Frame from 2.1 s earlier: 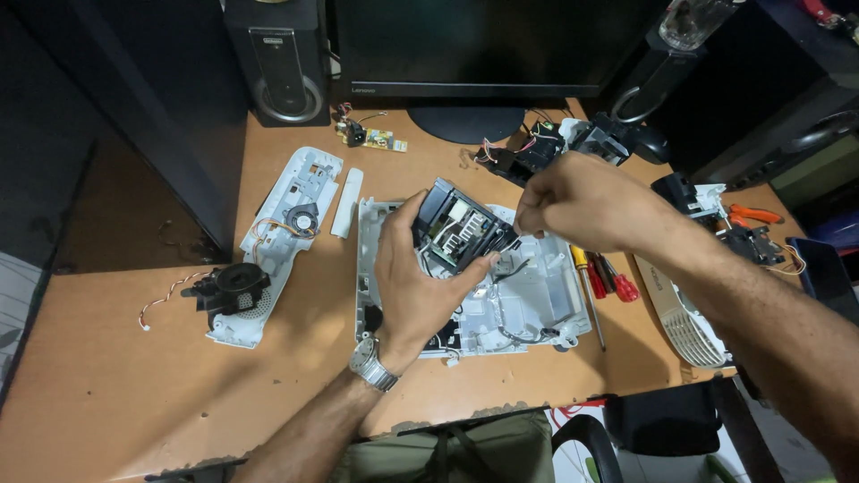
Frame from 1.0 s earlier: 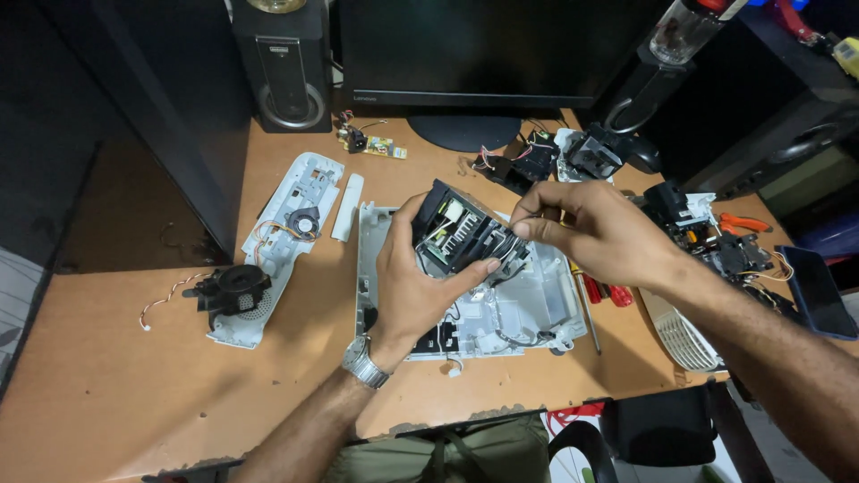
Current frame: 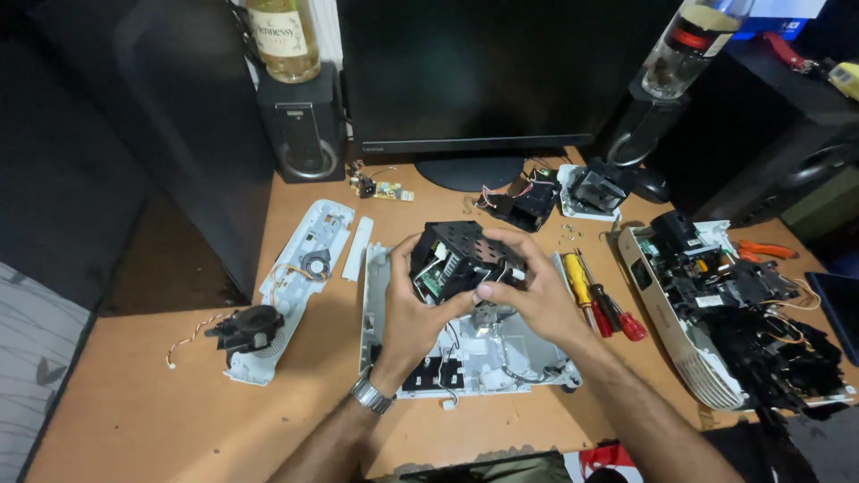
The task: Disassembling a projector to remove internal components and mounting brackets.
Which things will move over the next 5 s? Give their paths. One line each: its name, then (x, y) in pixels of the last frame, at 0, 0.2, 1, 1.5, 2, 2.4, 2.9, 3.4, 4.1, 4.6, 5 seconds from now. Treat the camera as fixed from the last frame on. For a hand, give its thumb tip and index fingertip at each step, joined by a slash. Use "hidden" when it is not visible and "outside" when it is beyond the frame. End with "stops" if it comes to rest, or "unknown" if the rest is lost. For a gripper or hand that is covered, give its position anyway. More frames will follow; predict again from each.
black power supply module with perforated metal cover: (464, 262) (468, 261) (438, 273) (425, 291) (425, 291) (424, 294) (428, 296) stops
left hand: (481, 295)/(424, 234) (481, 298)/(428, 233) (430, 273)/(433, 239) (403, 287)/(415, 276) (405, 289)/(410, 282) (408, 289)/(406, 283) (421, 285)/(419, 279) (421, 284)/(421, 275) (422, 282)/(418, 275) stops
right hand: (476, 290)/(487, 228) (476, 292)/(486, 236) (443, 302)/(444, 247) (422, 307)/(424, 262) (407, 298)/(418, 263) (426, 288)/(422, 252) (422, 276)/(410, 263) (438, 267)/(426, 269) (439, 265)/(430, 270) (435, 259)/(426, 266) (431, 261)/(428, 266)

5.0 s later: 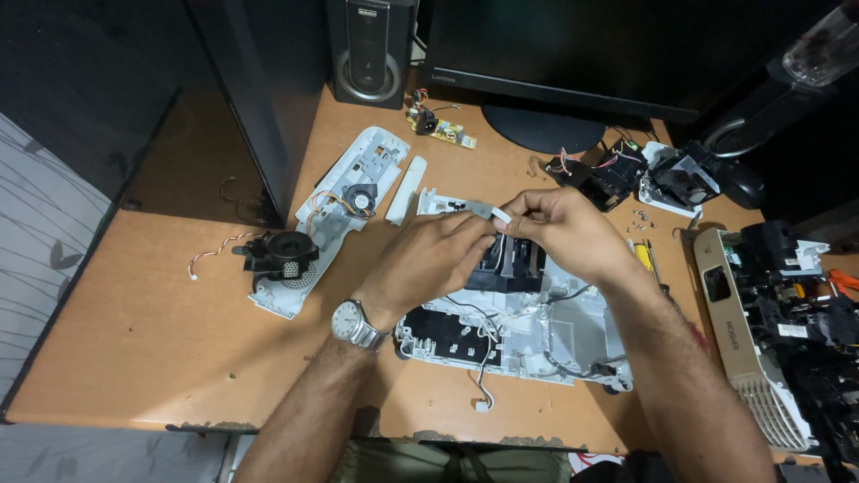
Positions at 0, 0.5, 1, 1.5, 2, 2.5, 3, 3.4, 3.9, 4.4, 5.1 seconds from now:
black power supply module with perforated metal cover: (502, 260) (501, 258) (499, 257) (497, 258) (500, 257) (506, 258) (509, 260) (526, 258) (544, 241) (569, 248) (617, 241)
left hand: (489, 240)/(490, 237) (486, 235)/(491, 233) (480, 227)/(488, 225) (482, 231)/(475, 214) (477, 232)/(476, 197) (488, 233)/(485, 200) (492, 234)/(491, 203) (522, 242)/(520, 198) (523, 292)/(514, 184) (552, 306)/(523, 174) (551, 265)/(541, 226)
right hand: (503, 223)/(497, 227) (500, 219)/(491, 224) (488, 212)/(483, 215) (496, 213)/(488, 213) (524, 220)/(521, 204) (522, 281)/(516, 235) (511, 310)/(508, 231) (534, 309)/(539, 226) (542, 293)/(585, 223) (556, 296)/(613, 241) (596, 286)/(679, 248)

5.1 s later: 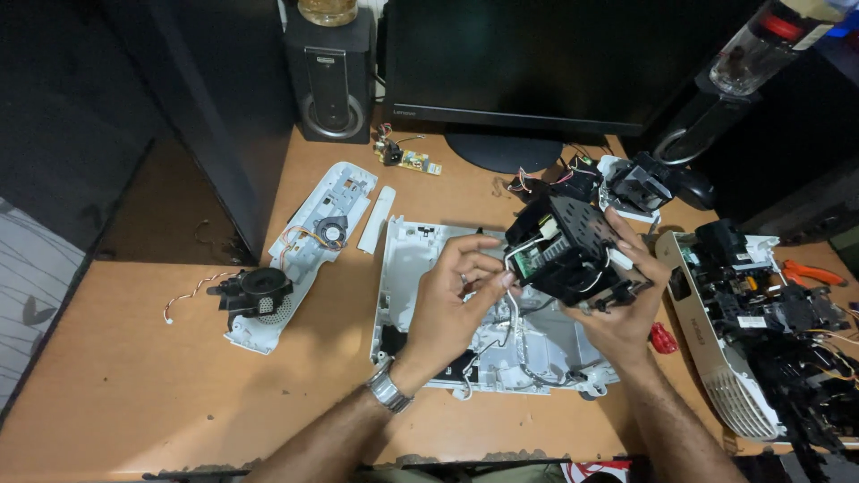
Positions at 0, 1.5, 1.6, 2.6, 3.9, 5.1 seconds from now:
black power supply module with perforated metal cover: (569, 250) (553, 237) (548, 235) (537, 229) (539, 236) (529, 254)
left hand: (510, 277)/(498, 242) (497, 267)/(494, 253) (492, 265)/(494, 252) (487, 263)/(498, 269) (526, 265)/(502, 291) (507, 282)/(485, 312)
right hand: (555, 294)/(624, 251) (540, 278)/(603, 236) (535, 273)/(596, 233) (536, 264)/(559, 225) (587, 290)/(557, 232) (553, 275)/(549, 232)

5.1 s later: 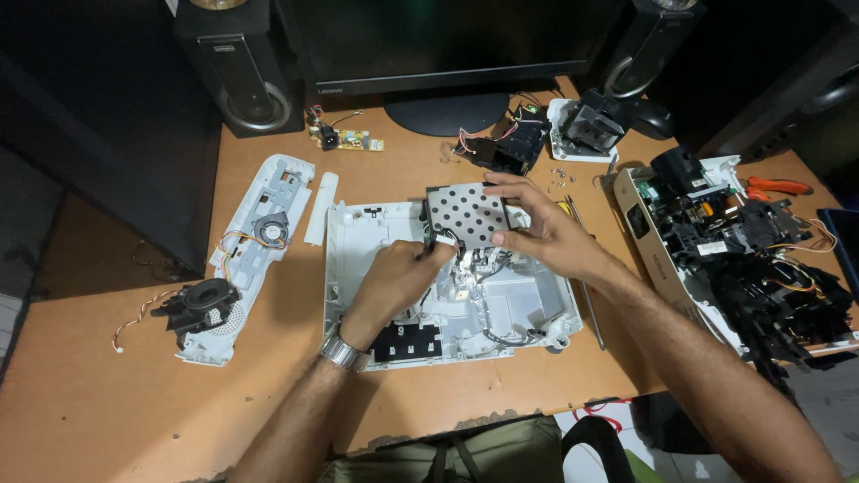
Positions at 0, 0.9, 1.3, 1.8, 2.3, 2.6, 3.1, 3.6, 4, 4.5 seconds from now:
left hand: (449, 252)/(433, 286) (448, 252)/(434, 285) (453, 252)/(432, 268) (450, 249)/(430, 263) (447, 247)/(427, 264) (450, 246)/(429, 265) (441, 257)/(431, 275) (435, 261)/(429, 281) (437, 257)/(427, 297) (448, 252)/(433, 298)

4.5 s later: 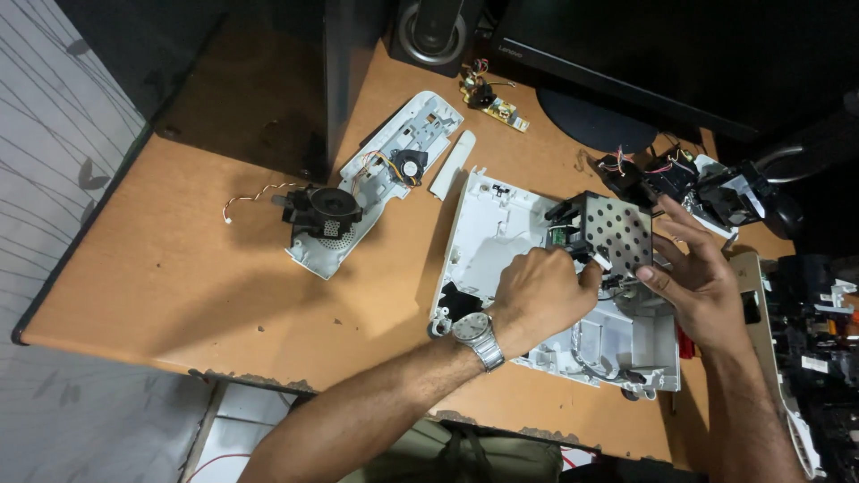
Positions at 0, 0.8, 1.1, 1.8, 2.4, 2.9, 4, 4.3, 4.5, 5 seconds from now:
left hand: (595, 266)/(567, 305) (587, 266)/(550, 275) (583, 255)/(546, 266) (582, 234)/(559, 273) (577, 234)/(555, 264) (570, 235)/(548, 263) (577, 229)/(549, 240) (597, 228)/(564, 250) (596, 233)/(565, 249) (579, 243)/(555, 252)
right hand: (643, 276)/(659, 227) (628, 277)/(650, 214) (631, 274)/(652, 218) (638, 272)/(644, 234) (634, 274)/(638, 236) (631, 270)/(633, 234) (624, 268)/(628, 235) stops

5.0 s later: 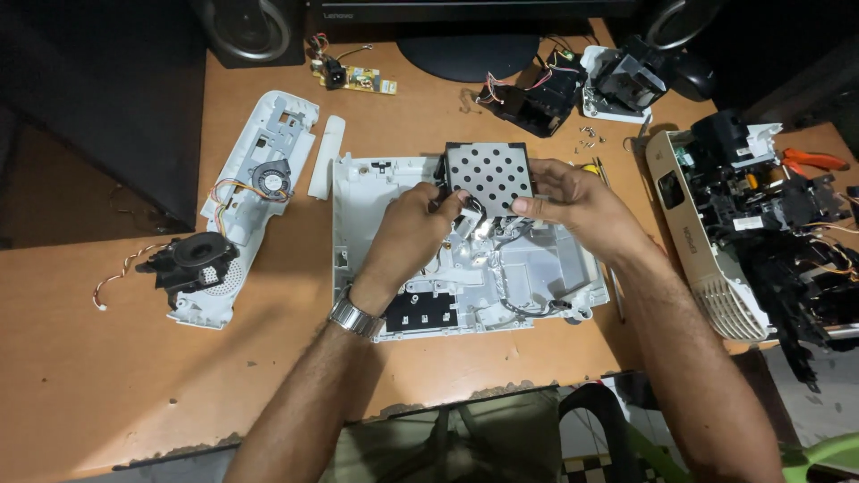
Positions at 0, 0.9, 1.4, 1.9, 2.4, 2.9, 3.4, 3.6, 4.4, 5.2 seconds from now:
left hand: (458, 196)/(449, 210) (458, 196)/(452, 213) (457, 195)/(451, 212) (460, 196)/(451, 210) (462, 201)/(449, 211) (457, 202)/(446, 208) (461, 198)/(451, 211) (461, 204)/(448, 213) (462, 197)/(441, 208) (422, 173)/(435, 154)
right hand: (506, 211)/(516, 168) (514, 212)/(526, 162) (523, 233)/(528, 161) (519, 236)/(526, 165) (516, 240)/(527, 166) (506, 235)/(531, 161) (500, 236)/(531, 160) (500, 237)/(531, 162) (505, 240)/(532, 160) (475, 162)/(482, 129)

